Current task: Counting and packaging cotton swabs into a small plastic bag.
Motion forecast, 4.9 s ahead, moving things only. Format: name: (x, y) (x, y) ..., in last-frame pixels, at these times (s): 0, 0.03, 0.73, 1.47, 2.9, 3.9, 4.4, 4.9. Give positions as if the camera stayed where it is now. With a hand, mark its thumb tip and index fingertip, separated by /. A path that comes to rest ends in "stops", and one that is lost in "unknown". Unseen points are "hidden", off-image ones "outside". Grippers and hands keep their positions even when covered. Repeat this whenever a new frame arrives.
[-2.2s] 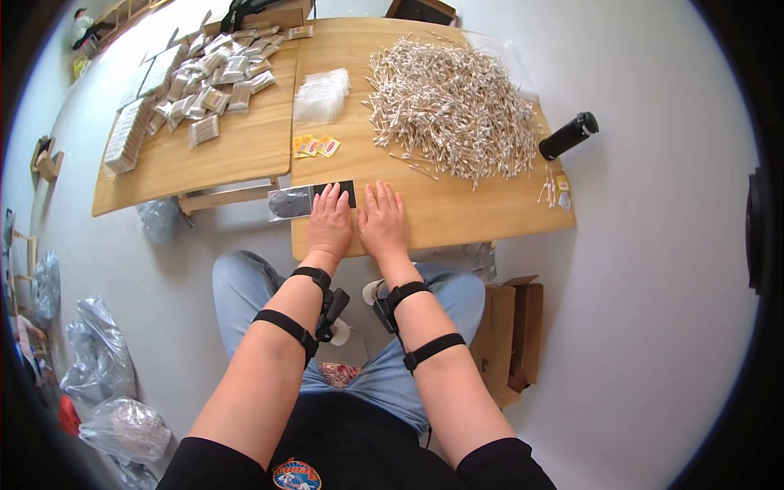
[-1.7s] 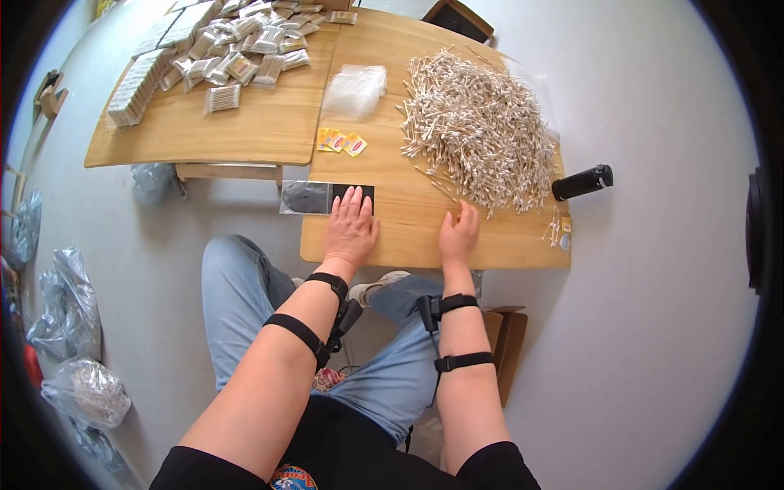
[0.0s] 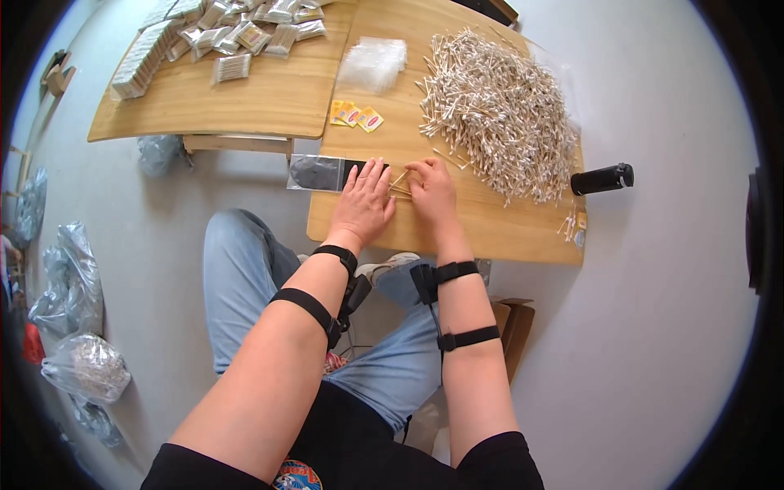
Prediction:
right hand: (412, 178)/(413, 172) (410, 176)/(411, 171) (414, 189)/(415, 184) (464, 177)/(471, 172) (445, 176)/(451, 175) (418, 188)/(422, 184) (433, 171)/(438, 165) (437, 183)/(441, 180)

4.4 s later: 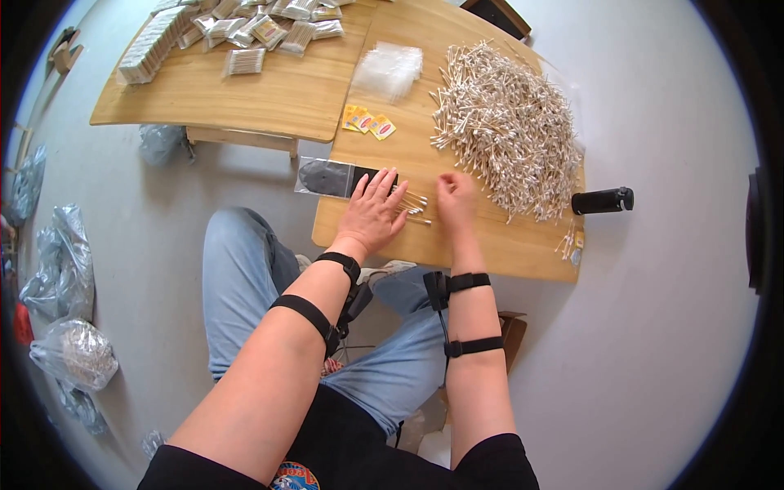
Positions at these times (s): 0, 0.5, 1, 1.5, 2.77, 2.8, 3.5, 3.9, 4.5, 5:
right hand: (440, 182)/(445, 176) (443, 194)/(447, 191) (447, 189)/(454, 174) (440, 199)/(439, 196) (425, 182)/(426, 175) (424, 183)/(425, 177) (403, 179)/(408, 178) (412, 164)/(416, 166) (424, 187)/(416, 182) (408, 222)/(439, 197)

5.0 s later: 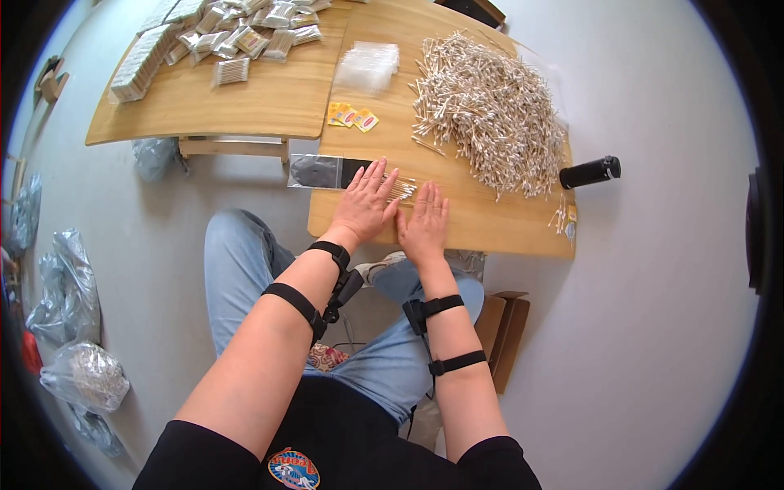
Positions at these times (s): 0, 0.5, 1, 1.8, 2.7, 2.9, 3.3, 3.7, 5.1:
small bunch of cotton swabs: (402, 190) (399, 189) (391, 188) (385, 182) (389, 187) stops
right hand: (399, 210)/(426, 183) (390, 203)/(422, 174) (387, 201)/(418, 173) (387, 200)/(396, 172) (408, 204)/(401, 201) (409, 205)/(402, 200) (411, 205)/(403, 199) (410, 205)/(403, 194) (408, 202)/(405, 188)

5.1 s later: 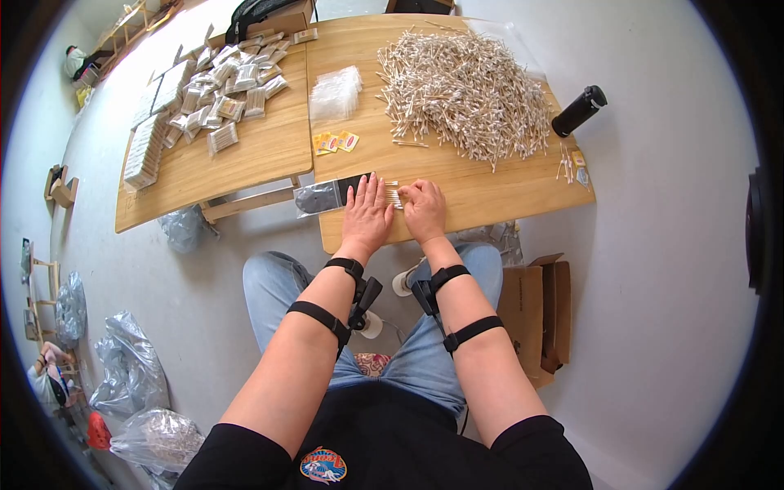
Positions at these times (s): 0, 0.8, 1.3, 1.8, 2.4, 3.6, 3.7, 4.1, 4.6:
single cotton swab: (410, 143) (400, 154) (387, 179) (385, 171) stops
right hand: (410, 201)/(403, 189) (415, 161)/(418, 154) (397, 181)/(400, 179) (399, 172)/(404, 172) (398, 181)/(399, 182) (390, 204)/(392, 178) (390, 204)/(392, 178) unknown

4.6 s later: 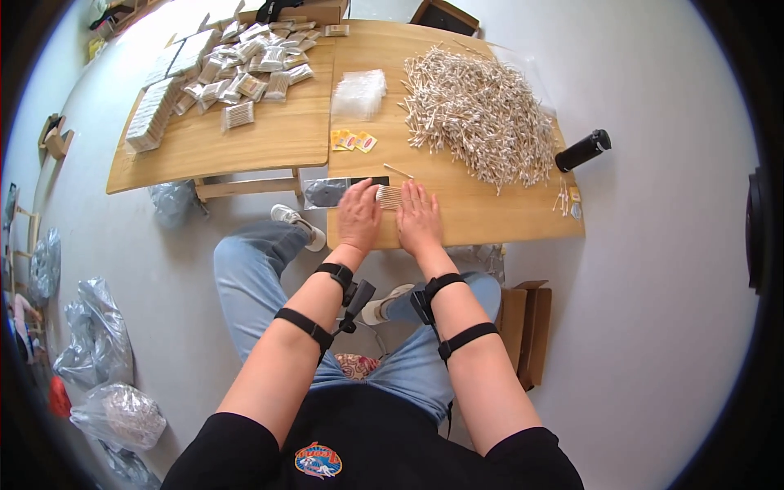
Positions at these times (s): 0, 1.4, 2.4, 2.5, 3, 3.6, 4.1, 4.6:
small bunch of cotton swabs: (391, 197) (346, 189) (342, 190) (339, 192) (339, 187) (356, 185) (338, 191) (338, 191)
left hand: (382, 204)/(378, 186) (322, 178)/(315, 181) (325, 176)/(323, 180) (321, 178)/(318, 182) (317, 175)/(315, 179) (350, 181)/(345, 171) (393, 202)/(387, 181) (393, 205)/(389, 187)
right hand: (400, 209)/(407, 183) (353, 208)/(365, 175) (346, 208)/(369, 175) (342, 207)/(364, 176) (340, 201)/(356, 172) (349, 197)/(361, 172) (439, 190)/(453, 166) (429, 174)/(436, 156)

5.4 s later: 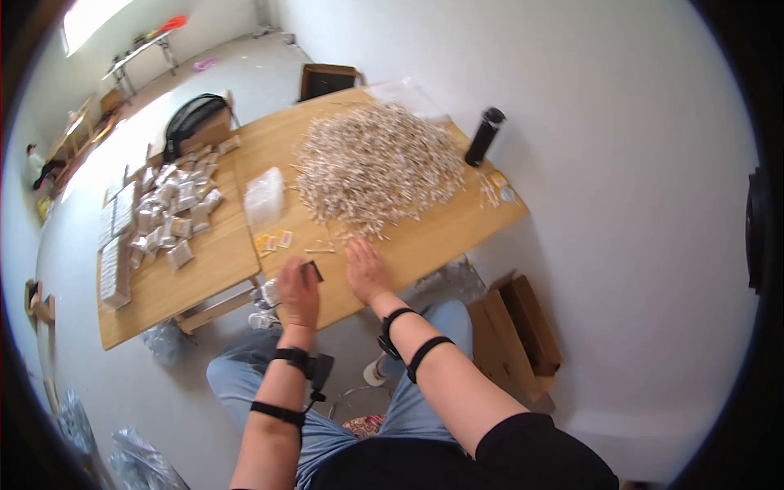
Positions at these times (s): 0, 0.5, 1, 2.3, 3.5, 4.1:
single cotton swab: (320, 250) (320, 250) (320, 250) (320, 250) (338, 280) (334, 284)
single cotton swab: hidden (327, 235) (327, 235) (327, 235) (351, 267) (340, 275)
right hand: (349, 265)/(348, 248) (351, 263)/(352, 251) (351, 262)/(351, 250) (351, 266)/(350, 251) (362, 266)/(363, 265) (345, 282)/(346, 271)

